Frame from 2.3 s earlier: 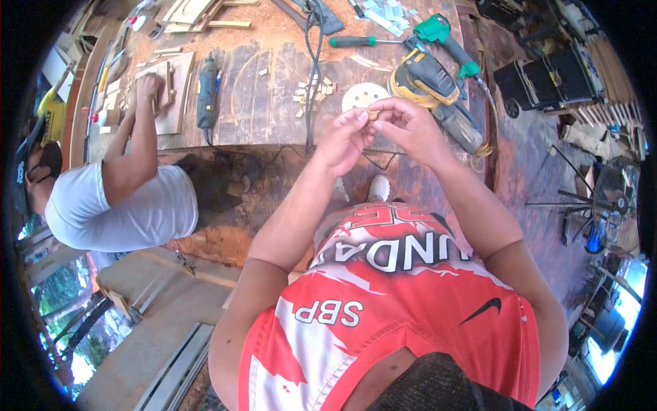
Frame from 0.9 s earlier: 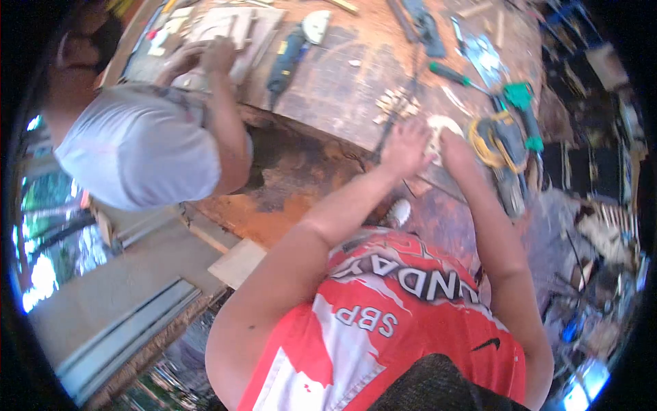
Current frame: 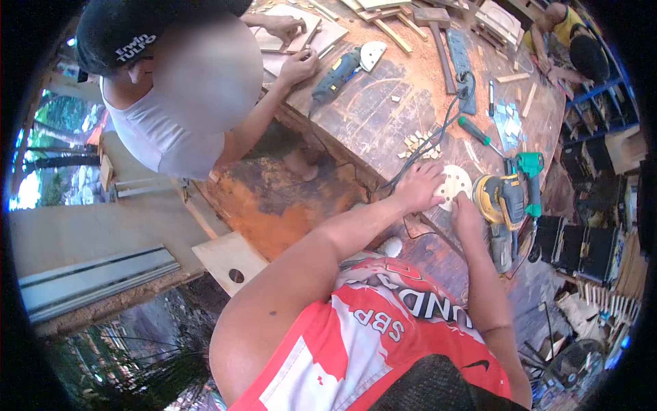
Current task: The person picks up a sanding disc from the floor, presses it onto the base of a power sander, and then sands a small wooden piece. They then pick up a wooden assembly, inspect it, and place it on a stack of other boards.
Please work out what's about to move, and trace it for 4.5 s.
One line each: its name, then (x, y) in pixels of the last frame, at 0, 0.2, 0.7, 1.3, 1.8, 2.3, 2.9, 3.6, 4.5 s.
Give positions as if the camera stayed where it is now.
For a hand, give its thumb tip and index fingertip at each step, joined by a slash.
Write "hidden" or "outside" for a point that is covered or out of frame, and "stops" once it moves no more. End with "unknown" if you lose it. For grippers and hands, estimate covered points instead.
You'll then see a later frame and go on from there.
small wooden piece: hidden (440, 173) (323, 22) hidden hidden (304, 24) (301, 23) hidden hidden
left hand: (442, 197)/(446, 174) (431, 180)/(435, 163) (353, 116)/(353, 108) (355, 117)/(354, 110) (353, 119)/(352, 112) (353, 119)/(350, 112) (354, 119)/(352, 114) (451, 199)/(462, 182) (444, 206)/(454, 180)
right hand: (455, 199)/(458, 197) (444, 169)/(446, 160) (323, 25)/(327, 23) (303, 22)/(308, 20) (302, 25)/(308, 22) (301, 22)/(306, 19) (299, 21)/(305, 20) (460, 200)/(462, 200) (456, 190)/(459, 188)

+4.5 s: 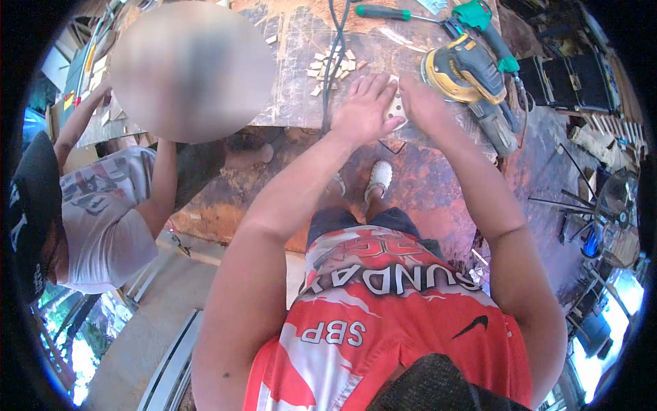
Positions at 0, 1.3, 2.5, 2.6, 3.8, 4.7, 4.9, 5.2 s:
right hand: (404, 90)/(406, 85) (403, 90)/(407, 85) (401, 96)/(408, 92) (397, 88)/(404, 84) (398, 88)/(405, 83) (398, 84)/(403, 81) (401, 90)/(406, 86) (426, 125)/(430, 123)

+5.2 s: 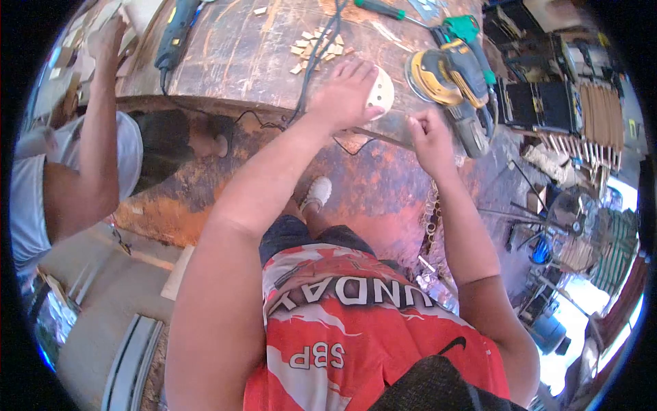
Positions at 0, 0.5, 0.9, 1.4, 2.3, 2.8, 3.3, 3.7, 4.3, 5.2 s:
small wooden piece: hidden (448, 163) (435, 175) (430, 173) (386, 100) hidden hidden hidden hidden hidden
left hand: (379, 104)/(376, 67) (441, 162)/(449, 148) (424, 161)/(426, 155) (420, 165)/(424, 165) (384, 103)/(381, 96) (366, 103)/(367, 75) (375, 105)/(369, 69) (373, 106)/(368, 69) (371, 107)/(368, 70) (373, 111)/(372, 72)
right hand: (408, 119)/(412, 118) (462, 163)/(452, 153) (442, 187)/(439, 169) (432, 180)/(432, 163) (392, 103)/(393, 97) (378, 75)/(381, 68) (382, 77)/(385, 72) (380, 75)/(384, 73) (378, 75)/(384, 73) (383, 78)/(386, 76)

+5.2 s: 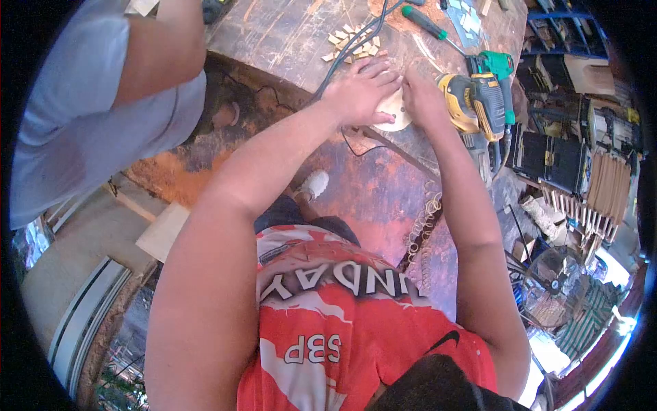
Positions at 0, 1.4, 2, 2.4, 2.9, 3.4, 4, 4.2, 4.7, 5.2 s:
small wooden piece: hidden hidden hidden hidden hidden hidden hidden (437, 109) (392, 88) (229, 92)
white perforated sanding disc: (391, 107) (393, 105) (392, 105) (392, 104) (391, 105) (392, 103) (393, 103) (395, 103) (366, 94) (366, 94)
left hand: (390, 117)/(399, 80) (390, 114)/(399, 77) (391, 114)/(399, 78) (391, 114)/(398, 77) (391, 114)/(398, 77) (390, 113)/(397, 77) (390, 114)/(398, 77) (393, 115)/(401, 81) (378, 85)/(397, 78) (227, 92)/(229, 88)
right hand: (409, 89)/(412, 88) (412, 91)/(414, 89) (411, 88)/(414, 87) (411, 98)/(414, 95) (409, 88)/(413, 85) (409, 92)/(414, 89) (414, 102)/(417, 95) (434, 113)/(433, 109) (403, 89)/(401, 79) (229, 84)/(236, 77)

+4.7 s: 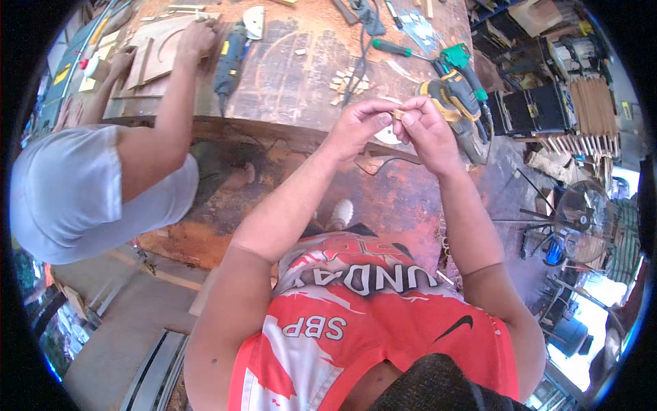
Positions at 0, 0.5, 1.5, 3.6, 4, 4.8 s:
small wooden piece: (397, 114) (295, 144) hidden (152, 43) (151, 45) hidden
left hand: (388, 115)/(397, 106) (292, 145)/(292, 142) (186, 150)/(187, 146) (256, 273)/(257, 272) (278, 300)/(278, 298) (285, 303)/(282, 299)
right hand: (405, 113)/(401, 107) (296, 138)/(297, 133) (153, 43)/(160, 34) (150, 46)/(156, 37) (150, 48)/(158, 38) (155, 42)/(160, 31)

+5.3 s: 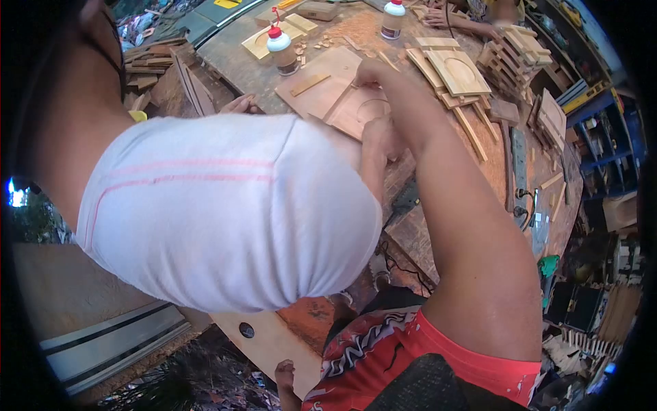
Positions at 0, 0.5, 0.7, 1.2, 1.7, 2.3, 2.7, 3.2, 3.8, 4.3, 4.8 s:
white perforated sanding disc: hidden hidden hidden (480, 297) (480, 297) (480, 297) (480, 297) (482, 298) (480, 296) (491, 294) (503, 288)
left hand: (291, 357)/(290, 355) (295, 355)/(293, 352) (294, 356)/(292, 354) (288, 333)/(283, 330) (296, 331)/(293, 327) (405, 376)/(405, 368) (471, 323)/(474, 315) (480, 310)/(489, 300) (477, 309)/(495, 285) (489, 308)/(502, 288) (504, 296)/(514, 275)
right hand: (356, 84)/(364, 84) (354, 86)/(364, 86) (363, 76)/(362, 74) (456, 274)/(456, 262) (487, 335)/(490, 325) (523, 350)/(526, 343) (524, 331)/(544, 320) (527, 303)/(542, 288) stops

